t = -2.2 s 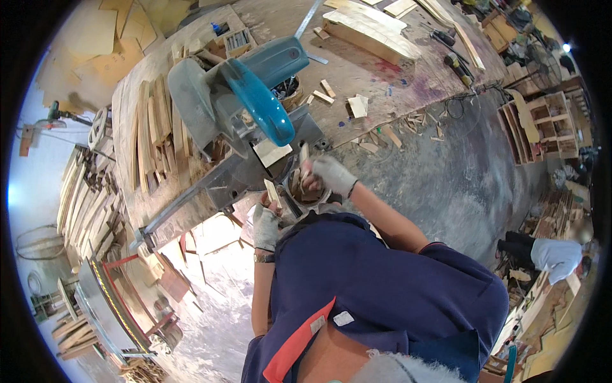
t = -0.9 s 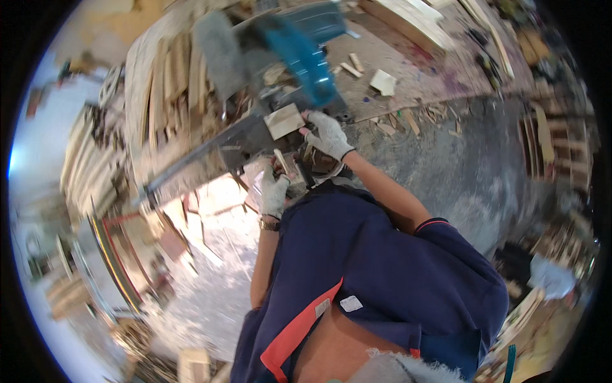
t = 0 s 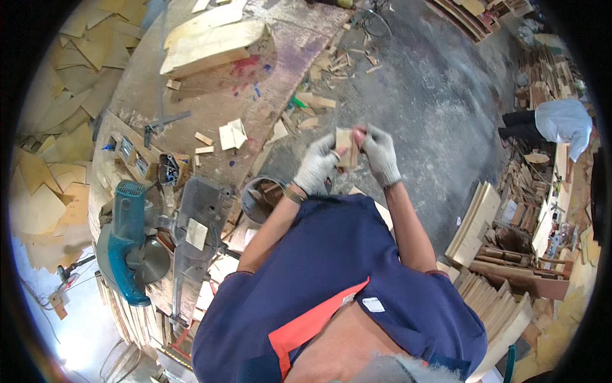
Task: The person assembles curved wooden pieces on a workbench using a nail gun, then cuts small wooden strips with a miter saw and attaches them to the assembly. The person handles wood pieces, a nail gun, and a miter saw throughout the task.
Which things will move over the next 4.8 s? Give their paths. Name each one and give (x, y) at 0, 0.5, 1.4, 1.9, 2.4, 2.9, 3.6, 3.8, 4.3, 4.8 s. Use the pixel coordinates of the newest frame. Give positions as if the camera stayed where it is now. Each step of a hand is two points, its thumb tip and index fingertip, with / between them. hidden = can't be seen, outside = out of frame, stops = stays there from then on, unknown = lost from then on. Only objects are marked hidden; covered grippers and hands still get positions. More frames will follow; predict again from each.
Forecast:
small flat plywood piece: (345, 147) (325, 76) (307, 31) (279, 44) (269, 50) (266, 53) stops
left hand: (345, 148)/(348, 142) (323, 84)/(322, 83) (300, 29)/(303, 26) (282, 53)/(275, 54) (275, 58)/(272, 66) (273, 62)/(269, 67) (270, 62)/(261, 63) (268, 62)/(258, 62) (269, 62)/(259, 59) (268, 68)/(259, 58)
right hand: (356, 130)/(351, 128) (329, 63)/(327, 64) (296, 17)/(302, 27) (284, 34)/(282, 35) (272, 36)/(269, 34) (269, 39)/(261, 38) stops

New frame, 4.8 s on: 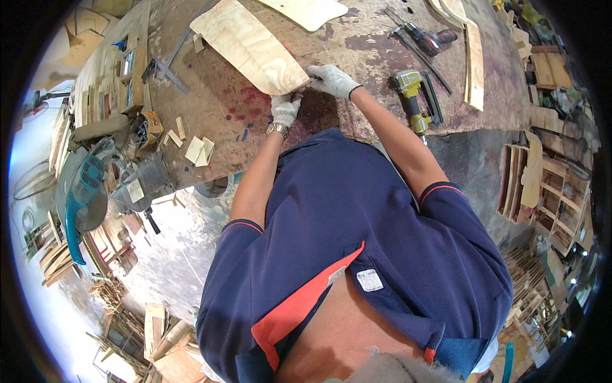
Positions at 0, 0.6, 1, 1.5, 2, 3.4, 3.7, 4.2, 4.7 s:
yellow-green pneumatic nail gun: (413, 99) (410, 88) (411, 91) (348, 78) (326, 78) (312, 87) (311, 88) (311, 88) (386, 72)
left hand: (294, 96)/(295, 81) (305, 93)/(296, 77) (311, 87)/(301, 77) (312, 88)/(304, 76) (309, 87)/(303, 72) (310, 87)/(303, 70) (309, 89)/(305, 73) (307, 89)/(304, 75) (285, 107)/(279, 104)
right hand: (312, 83)/(305, 72) (406, 88)/(421, 81) (404, 96)/(428, 76) (357, 77)/(355, 63) (332, 74)/(335, 59) (319, 84)/(321, 72) (320, 86)/(322, 74) (317, 85)/(319, 67) (383, 72)/(390, 58)

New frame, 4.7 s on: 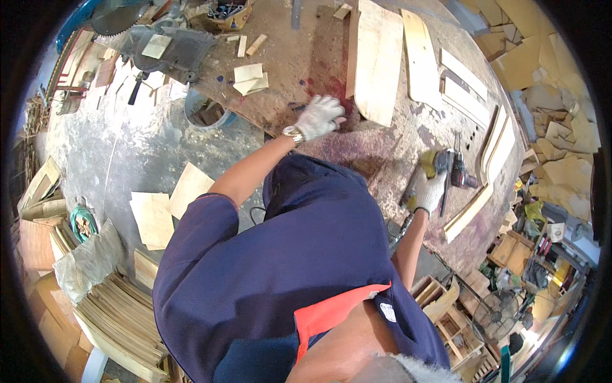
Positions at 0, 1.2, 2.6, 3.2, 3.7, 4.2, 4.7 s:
yellow-green pneumatic nail gun: (430, 172) (411, 185) stops
small wooden block: (342, 11) (344, 10) (348, 113) (359, 119) stops
left hand: (342, 121)/(338, 114) (339, 19)/(336, 10) (330, 106)/(338, 105) (345, 120)/(341, 101) (355, 121)/(350, 104) (358, 123)/(357, 110) (357, 113)/(359, 113)
right hand: (424, 169)/(436, 165) (349, 115)/(376, 90) (356, 124)/(356, 121) (374, 119)/(363, 121) (374, 114)/(368, 120) stops

